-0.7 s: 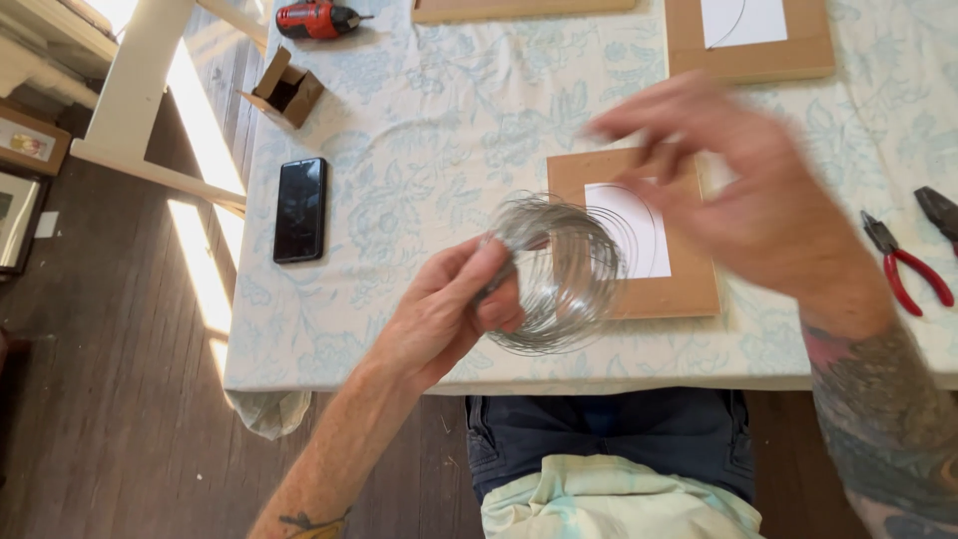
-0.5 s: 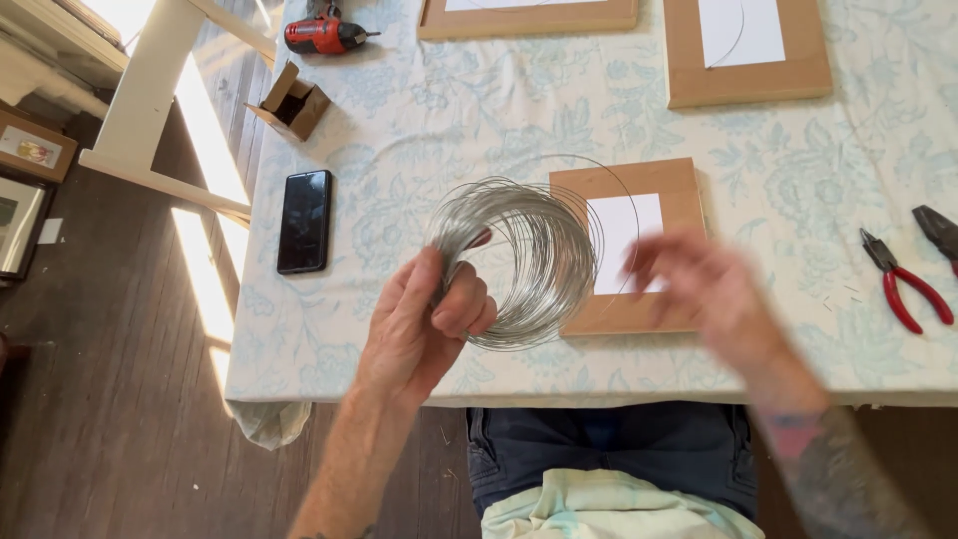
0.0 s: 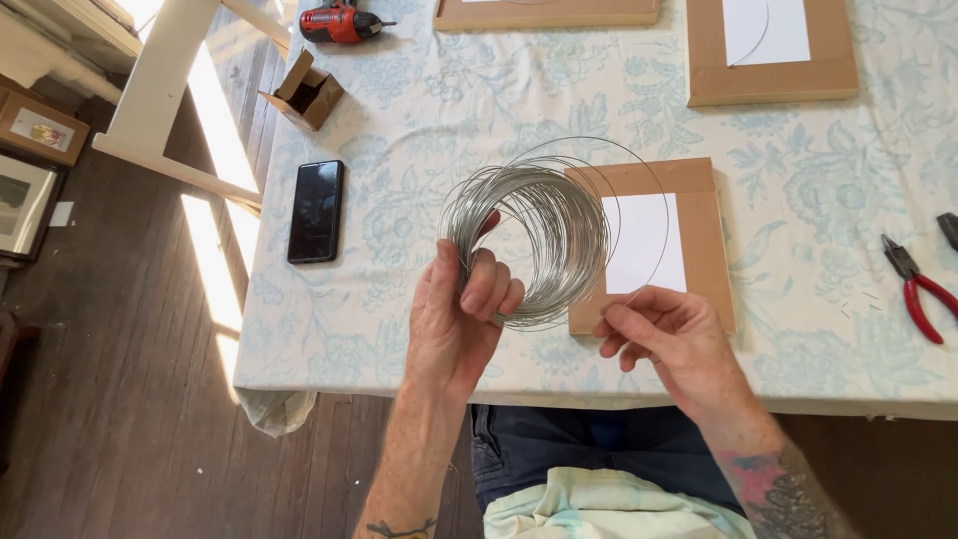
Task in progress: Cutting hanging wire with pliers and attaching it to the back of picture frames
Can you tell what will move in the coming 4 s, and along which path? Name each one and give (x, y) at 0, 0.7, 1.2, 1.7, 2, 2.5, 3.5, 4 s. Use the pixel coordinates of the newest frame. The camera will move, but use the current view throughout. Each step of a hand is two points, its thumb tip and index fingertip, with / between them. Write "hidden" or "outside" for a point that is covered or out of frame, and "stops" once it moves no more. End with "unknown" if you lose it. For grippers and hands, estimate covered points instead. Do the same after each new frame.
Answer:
coil of silver wire: (528, 247) (489, 250) (474, 249) (549, 432) (476, 293) (484, 236) stops
left hand: (442, 239)/(480, 262) (402, 288)/(457, 263) (430, 307)/(438, 304) (508, 473)/(490, 481) (440, 312)/(451, 324) (417, 231)/(459, 196) (537, 321)/(543, 320) (524, 322)/(529, 326)
right hand: (612, 312)/(607, 316) (742, 214)/(644, 228) (653, 313)/(630, 297) (846, 379)/(821, 393) (719, 345)/(680, 347) (621, 319)/(610, 320) (741, 284)/(729, 285) (739, 298)/(740, 287)

